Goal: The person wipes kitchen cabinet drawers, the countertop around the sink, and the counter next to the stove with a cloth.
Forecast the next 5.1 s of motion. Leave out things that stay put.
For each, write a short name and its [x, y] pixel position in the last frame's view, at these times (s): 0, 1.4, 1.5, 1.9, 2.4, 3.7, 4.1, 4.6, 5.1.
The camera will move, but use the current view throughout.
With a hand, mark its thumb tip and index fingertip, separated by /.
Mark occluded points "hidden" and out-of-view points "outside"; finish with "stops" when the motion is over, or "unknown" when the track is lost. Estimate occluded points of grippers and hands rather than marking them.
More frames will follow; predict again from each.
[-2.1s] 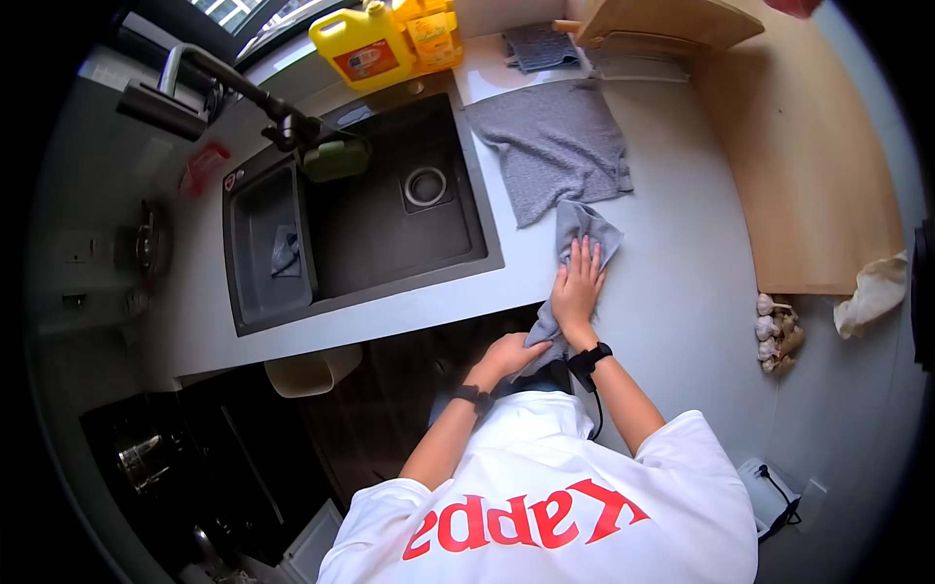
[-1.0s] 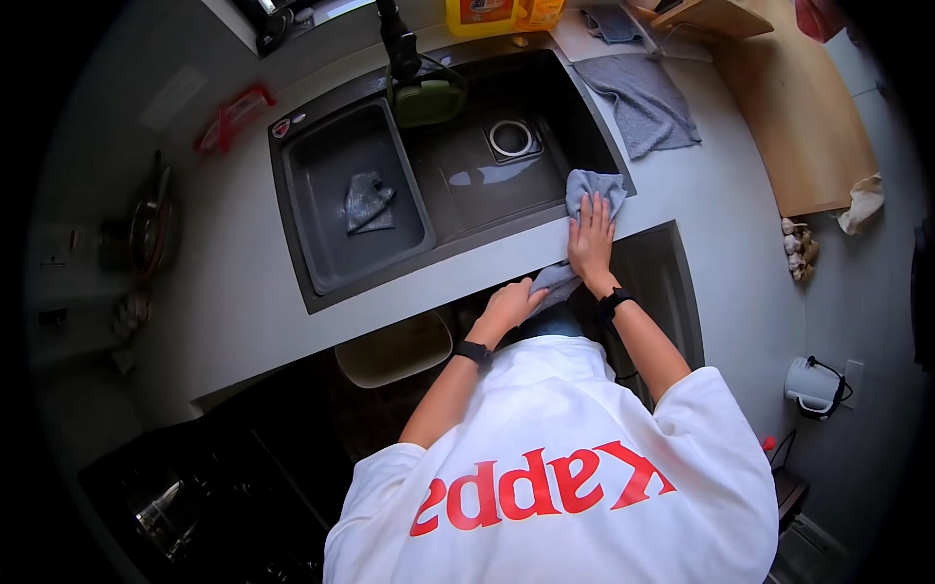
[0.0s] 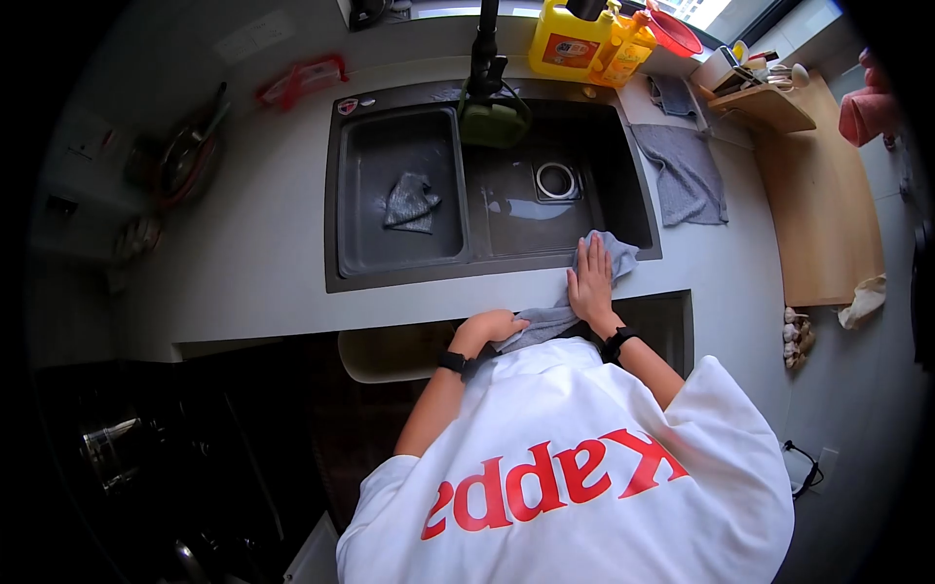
light gray wiping cloth: [581, 286] [512, 291] [506, 289] [467, 289] [455, 293] [465, 283] [535, 272] [578, 255] [570, 250]
left hand: [530, 325]/[508, 329] [437, 321]/[418, 309] [433, 330]/[405, 309] [428, 365]/[393, 340] [443, 353]/[434, 335] [439, 294]/[403, 281] [511, 284]/[481, 256] [561, 275]/[543, 246] [557, 263]/[538, 236]
right hand: [570, 272]/[584, 240] [474, 331]/[448, 319] [466, 332]/[439, 318] [428, 334]/[401, 320] [415, 334]/[407, 326] [488, 312]/[476, 278] [545, 300]/[548, 260] [572, 264]/[588, 235] [572, 251]/[588, 227]

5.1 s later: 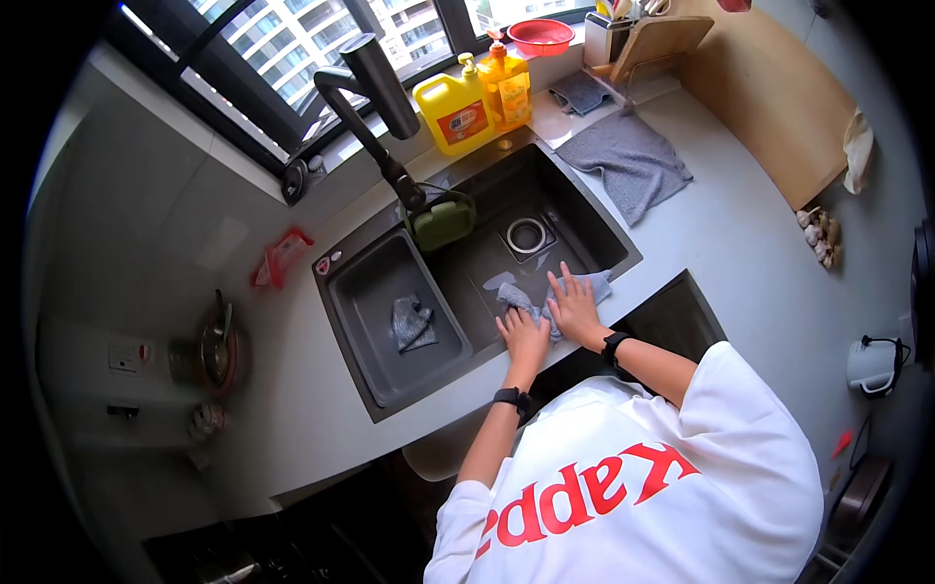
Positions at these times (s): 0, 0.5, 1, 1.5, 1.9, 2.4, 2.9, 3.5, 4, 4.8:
light gray wiping cloth: [549, 304] [498, 342] [493, 350] [494, 332] [504, 331] [536, 338] [544, 326] [544, 305] [537, 318] [514, 352]
left hand: [544, 320]/[518, 305] [493, 377]/[479, 360] [516, 385]/[490, 361] [520, 359]/[489, 328] [519, 359]/[495, 336] [538, 382]/[531, 345] [547, 363]/[525, 320] [537, 318]/[524, 310] [536, 350]/[518, 321] [526, 401]/[503, 369]
right hand: [551, 303]/[553, 275] [494, 353]/[494, 339] [504, 355]/[493, 340] [500, 333]/[498, 323] [506, 337]/[504, 321] [546, 361]/[540, 335] [546, 347]/[541, 313] [534, 310]/[537, 295] [533, 327]/[531, 304] [525, 376]/[511, 349]

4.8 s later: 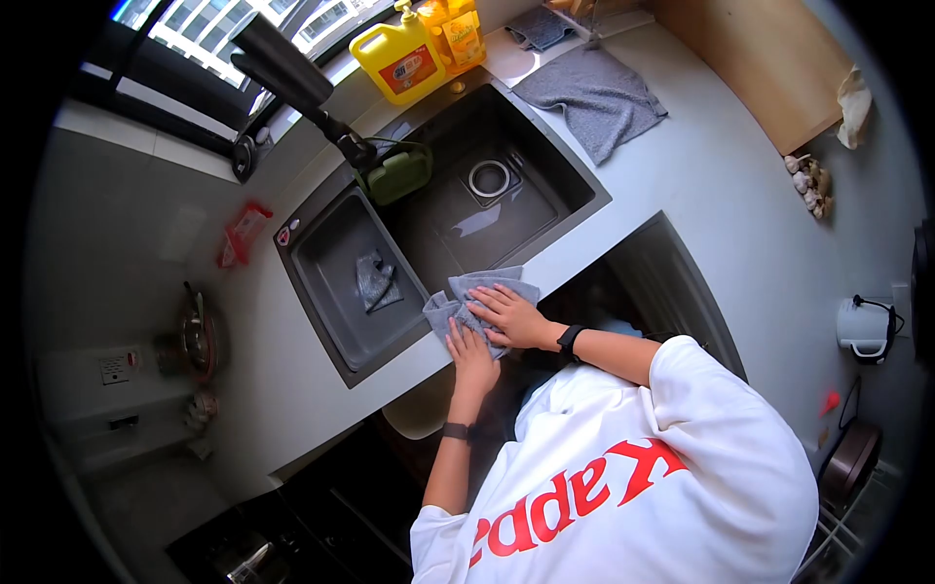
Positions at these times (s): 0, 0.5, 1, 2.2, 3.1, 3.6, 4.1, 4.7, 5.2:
light gray wiping cloth: [476, 307] [550, 253] [594, 210] [516, 114] [514, 143] [576, 204] [605, 224] [455, 332] [334, 415]
left hand: [495, 356]/[467, 324] [564, 309]/[541, 276] [610, 255]/[590, 219] [527, 142]/[509, 140] [516, 157]/[510, 153] [590, 240]/[580, 212] [609, 269]/[608, 231] [463, 362]/[442, 338] [342, 432]/[325, 413]
right hand: [489, 332]/[471, 304] [566, 274]/[550, 244] [594, 214]/[593, 183] [504, 115]/[502, 84] [516, 127]/[489, 123] [597, 178]/[571, 167] [632, 227]/[614, 201] [493, 322]/[478, 299] [358, 417]/[340, 397]

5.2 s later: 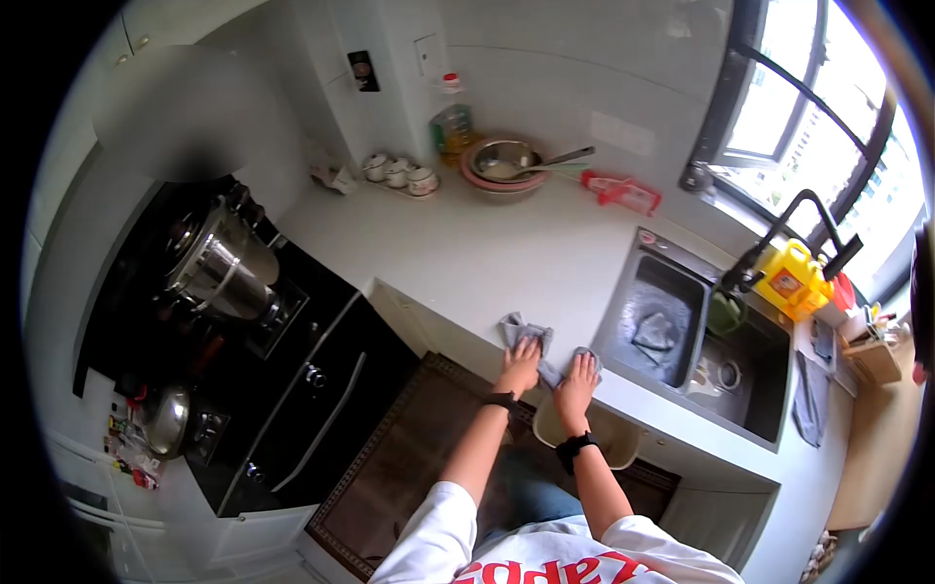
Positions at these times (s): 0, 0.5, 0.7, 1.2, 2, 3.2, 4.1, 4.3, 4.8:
light gray wiping cloth: [549, 355] [449, 304] [405, 288] [380, 245] [388, 226] [564, 303] [609, 240] [620, 233] [634, 224]
left hand: [532, 369]/[538, 343] [444, 312]/[444, 297] [411, 287]/[401, 278] [390, 253]/[382, 238] [395, 233]/[389, 218] [566, 308]/[563, 283] [609, 254]/[613, 237] [619, 247]/[624, 232] [633, 234]/[638, 222]
right hand: [567, 381]/[581, 356] [455, 318]/[473, 300] [409, 306]/[429, 284] [367, 268]/[388, 248] [378, 248]/[396, 231] [553, 327]/[592, 331] [586, 254]/[615, 252] [596, 245]/[623, 243] [612, 238]/[637, 233]

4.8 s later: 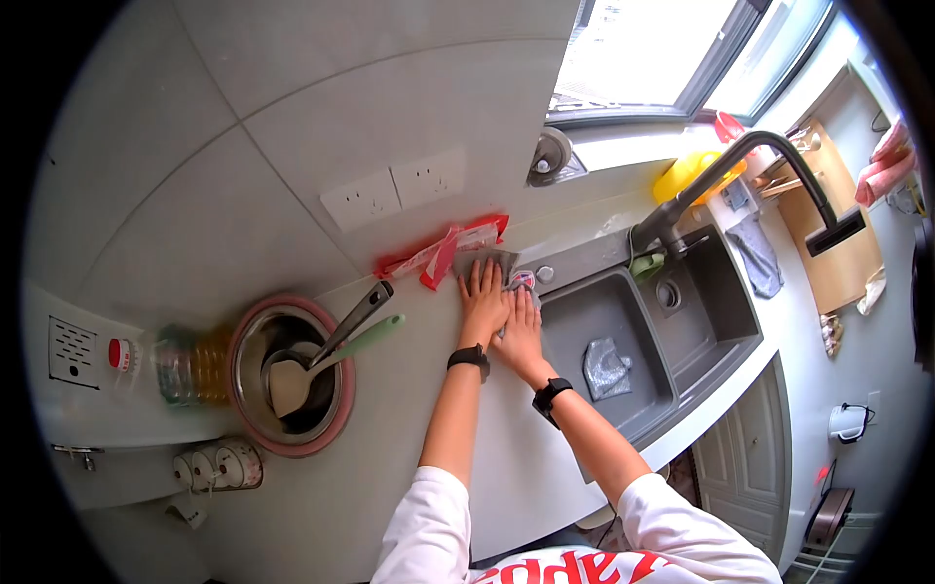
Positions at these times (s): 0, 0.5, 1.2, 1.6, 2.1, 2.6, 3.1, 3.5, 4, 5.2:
light gray wiping cloth: [497, 277] [506, 330] [517, 441] [512, 465] [450, 551] outside outside outside outside outside
left hand: [505, 292]/[495, 266] [524, 351]/[507, 323] [537, 449]/[515, 427] [525, 479]/[515, 462] [460, 558]/[450, 552] outside outside outside outside outside
right hand: [489, 329]/[511, 291] [508, 390]/[528, 349] [533, 489]/[548, 451] [531, 490]/[546, 454] [469, 554]/[448, 540] outside outside outside outside outside

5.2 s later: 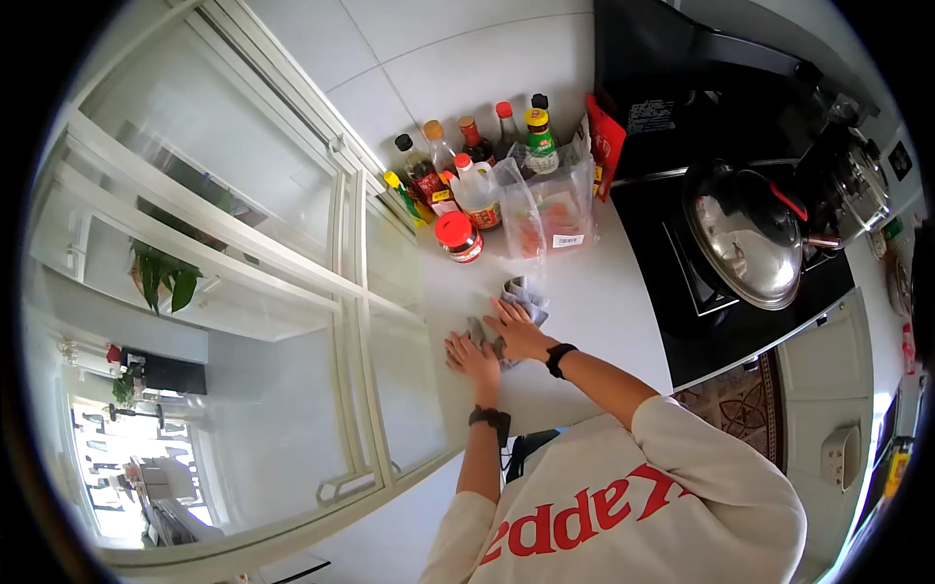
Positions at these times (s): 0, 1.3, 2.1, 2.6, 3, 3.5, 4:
light gray wiping cloth: [498, 327] [536, 384] [557, 385] [540, 328] [532, 293] [540, 304] [580, 391]
left hand: [485, 343]/[466, 333] [509, 389]/[490, 379] unknown
right hand: [506, 349]/[488, 317] [552, 394]/[561, 361] [570, 398]/[581, 367] [555, 341]/[562, 310] [546, 307]/[552, 278] [555, 322]/[565, 292] [595, 410]/[607, 377]

